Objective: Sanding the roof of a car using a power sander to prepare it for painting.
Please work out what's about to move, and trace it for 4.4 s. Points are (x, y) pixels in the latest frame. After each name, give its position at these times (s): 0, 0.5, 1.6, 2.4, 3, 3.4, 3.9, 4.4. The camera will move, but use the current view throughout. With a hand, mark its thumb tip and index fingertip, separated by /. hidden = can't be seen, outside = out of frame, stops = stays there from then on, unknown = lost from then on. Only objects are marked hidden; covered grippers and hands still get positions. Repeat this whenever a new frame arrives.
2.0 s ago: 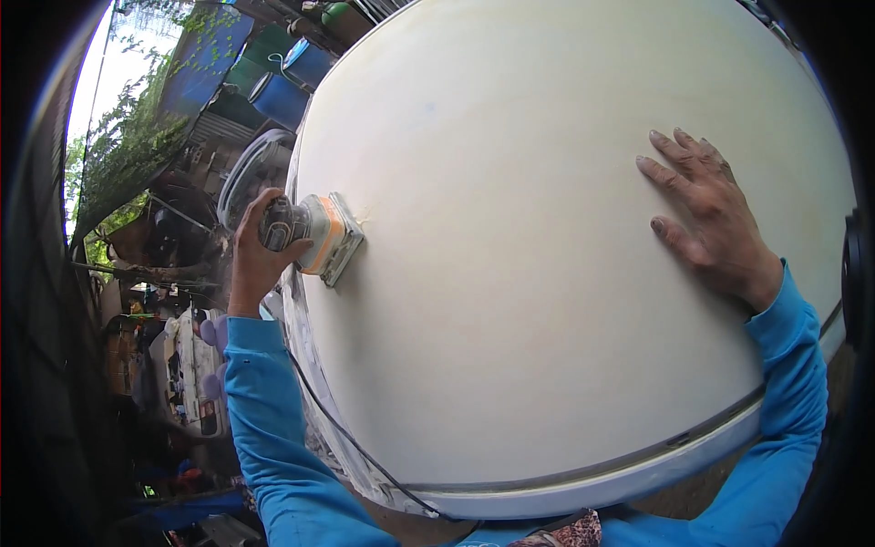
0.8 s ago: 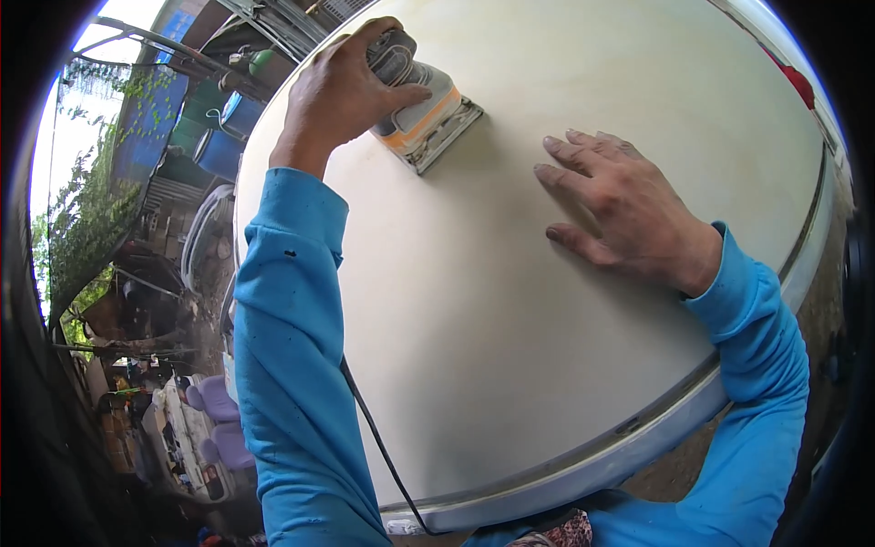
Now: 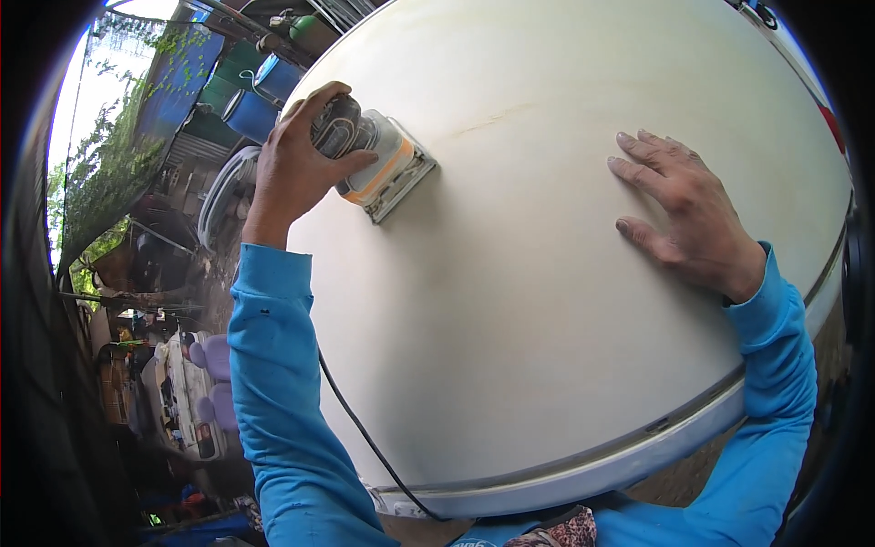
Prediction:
grey and orange corded power sander: (375, 159) (344, 184) (341, 185) (344, 190) (344, 186) (353, 174) (360, 165) (372, 159)
left hand: (368, 155)/(348, 91) (334, 186)/(312, 129) (333, 202)/(306, 144) (333, 210)/(308, 153) (335, 206)/(308, 148) (343, 196)/(319, 127) (352, 185)/(332, 109) (361, 177)/(346, 93)
right hand: (633, 217)/(624, 159) (638, 169)/(626, 120) (633, 111)/(616, 71) (632, 109)/(614, 71) (625, 98)/(607, 61) (623, 111)/(606, 72) (612, 132)/(598, 88) (607, 152)/(598, 101)

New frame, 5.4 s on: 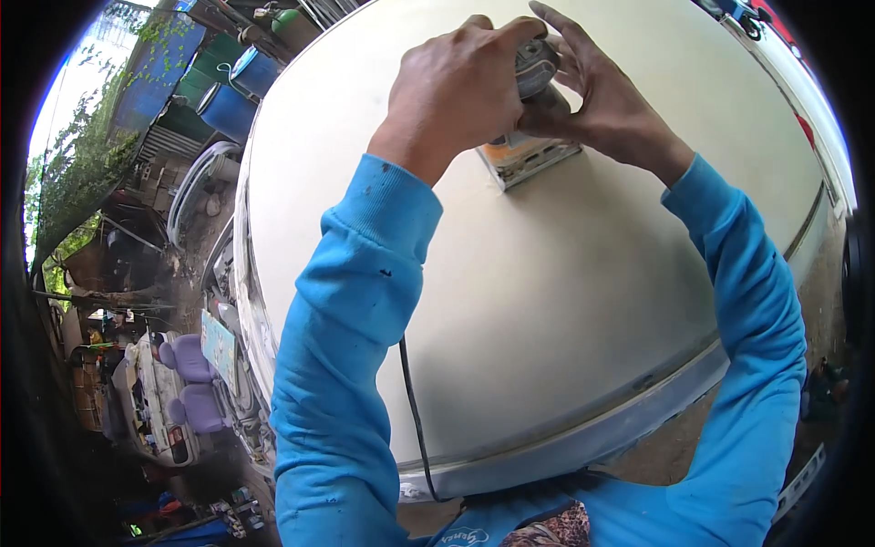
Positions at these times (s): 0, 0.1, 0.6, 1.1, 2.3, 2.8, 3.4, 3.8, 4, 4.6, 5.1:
grey and orange corded power sander: (524, 116) (524, 103) (497, 117) (480, 114) (374, 192) (550, 79) (635, 45) (632, 31) (608, 34) (551, 50) (524, 56)
left hand: (523, 101)/(518, 30) (535, 87)/(518, 25) (523, 90)/(493, 52) (486, 90)/(450, 52) (363, 158)/(342, 85) (553, 46)/outside (650, 29)/outside (640, 25)/outside (622, 27)/outside (559, 36)/outside unknown
right hand: (529, 112)/(539, 19) (523, 87)/(522, 5) outside/(477, 17) outside/(436, 25) (291, 91)/(317, 91) outside outside outside outside outside outside

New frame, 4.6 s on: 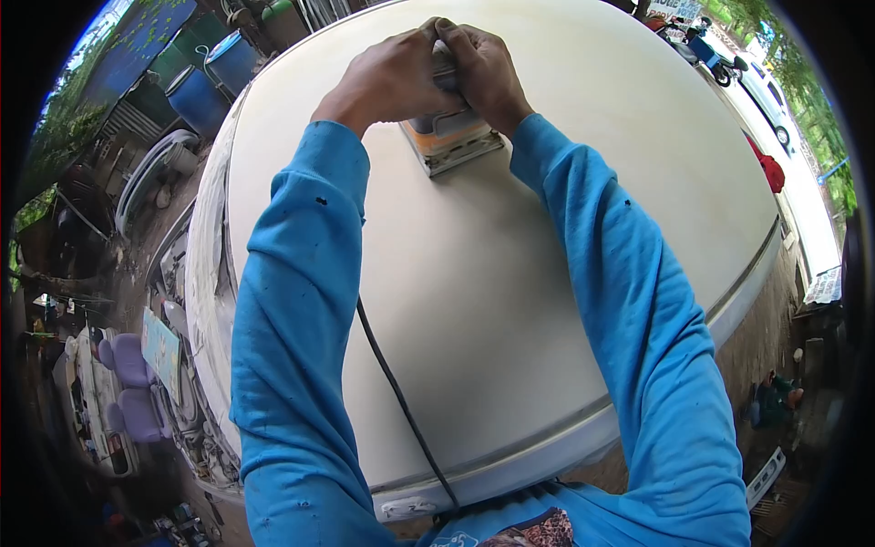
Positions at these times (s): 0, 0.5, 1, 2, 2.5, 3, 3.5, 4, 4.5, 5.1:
grey and orange corded power sander: (446, 115) (421, 122) (421, 134) (390, 185) (560, 114) (647, 109) (681, 119) (693, 123) (696, 123) (659, 188)
right hand: (438, 26)/(434, 47) (402, 36)/(404, 57) (396, 47)/(392, 65) (337, 98)/(339, 106) (563, 26)/(542, 42) (658, 44)/(634, 54) (696, 64)/(673, 69) (703, 59)/(676, 65) (703, 48)/(675, 53) (651, 84)/(622, 88)

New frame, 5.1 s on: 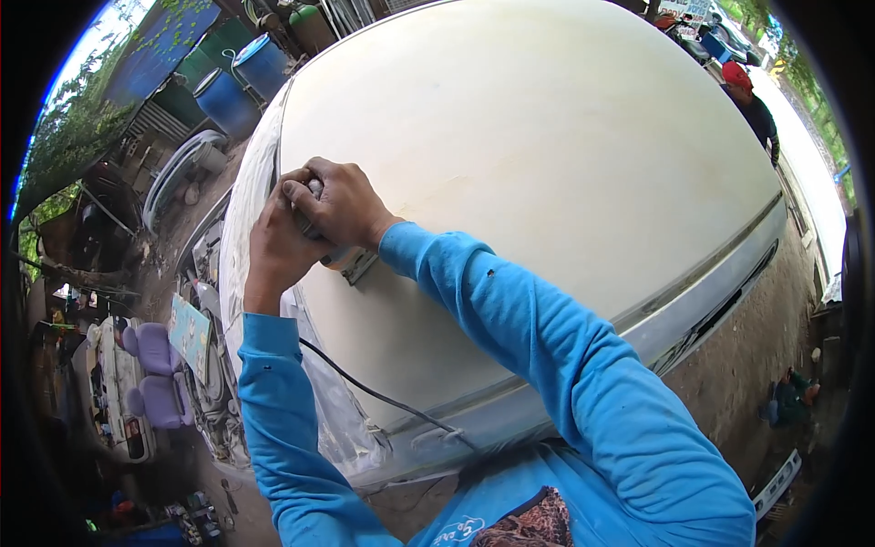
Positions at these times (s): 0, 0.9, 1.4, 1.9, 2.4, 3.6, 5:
grey and orange corded power sander: (339, 246) (485, 178) (524, 176) (470, 183) (395, 219) (405, 297) (421, 316)
left hand: (338, 233)/(312, 174) (486, 163)/(475, 103) (529, 167)/(519, 109) (478, 173)/(462, 112) (398, 200)/(377, 138) (415, 287)/(404, 228) (426, 305)/(412, 244)
right hand: (291, 186)/(301, 184) (486, 88)/(478, 98) (537, 93)/(521, 101) (473, 97)/(466, 105) (367, 137)/(373, 138) (392, 230)/(395, 220) (407, 250)/(404, 239)

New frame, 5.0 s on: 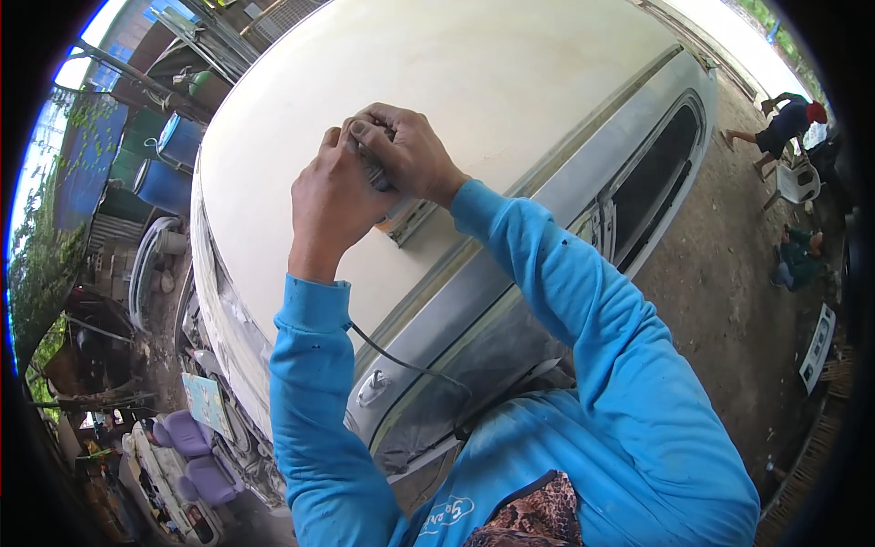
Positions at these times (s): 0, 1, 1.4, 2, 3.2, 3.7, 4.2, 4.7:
grey and orange corded power sander: (391, 200) (470, 142) (494, 102) (398, 188) (491, 145) (463, 171) (574, 91) (432, 203)
left hand: (393, 190)/(361, 141) (472, 133)/(451, 82) (494, 93)/(479, 44) (394, 170)/(372, 118) (486, 137)/(468, 83) (464, 163)/(446, 102) (578, 84)/(559, 36) (434, 197)/(416, 130)
right hand: (354, 129)/(352, 137) (452, 66)/(438, 76) (483, 34)/(469, 44) (366, 117)/(365, 120) (480, 68)/(464, 73) (448, 97)/(434, 100) (582, 23)/(556, 28) (409, 132)/(399, 129)

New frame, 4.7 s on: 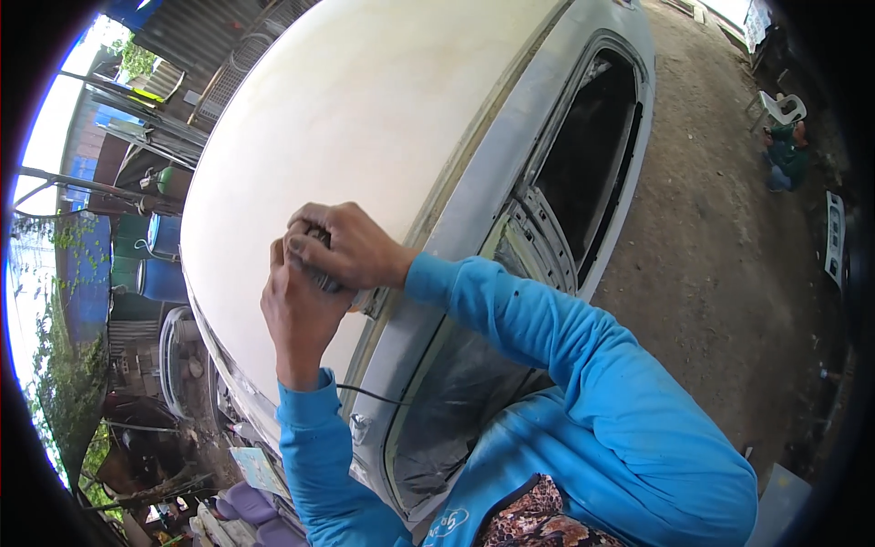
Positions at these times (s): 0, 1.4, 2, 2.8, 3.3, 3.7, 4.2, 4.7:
grey and orange corded power sander: (343, 287) (365, 247) (301, 418) (387, 233) (313, 374) (347, 299) (396, 218) (313, 358)
left hand: (348, 277)/(310, 229) (367, 231)/(329, 191) (310, 406)/(259, 384) (384, 231)/(348, 186) (333, 359)/(290, 319) (357, 294)/(317, 245) (390, 207)/(361, 165) (325, 349)/(280, 311)
right hand: (295, 244)/(297, 233) (317, 183)/(320, 188) (259, 410)/(259, 392) (344, 165)/(335, 179) (276, 349)/(276, 322) (305, 264)/(306, 244) (358, 142)/(354, 155) (267, 336)/(270, 316)

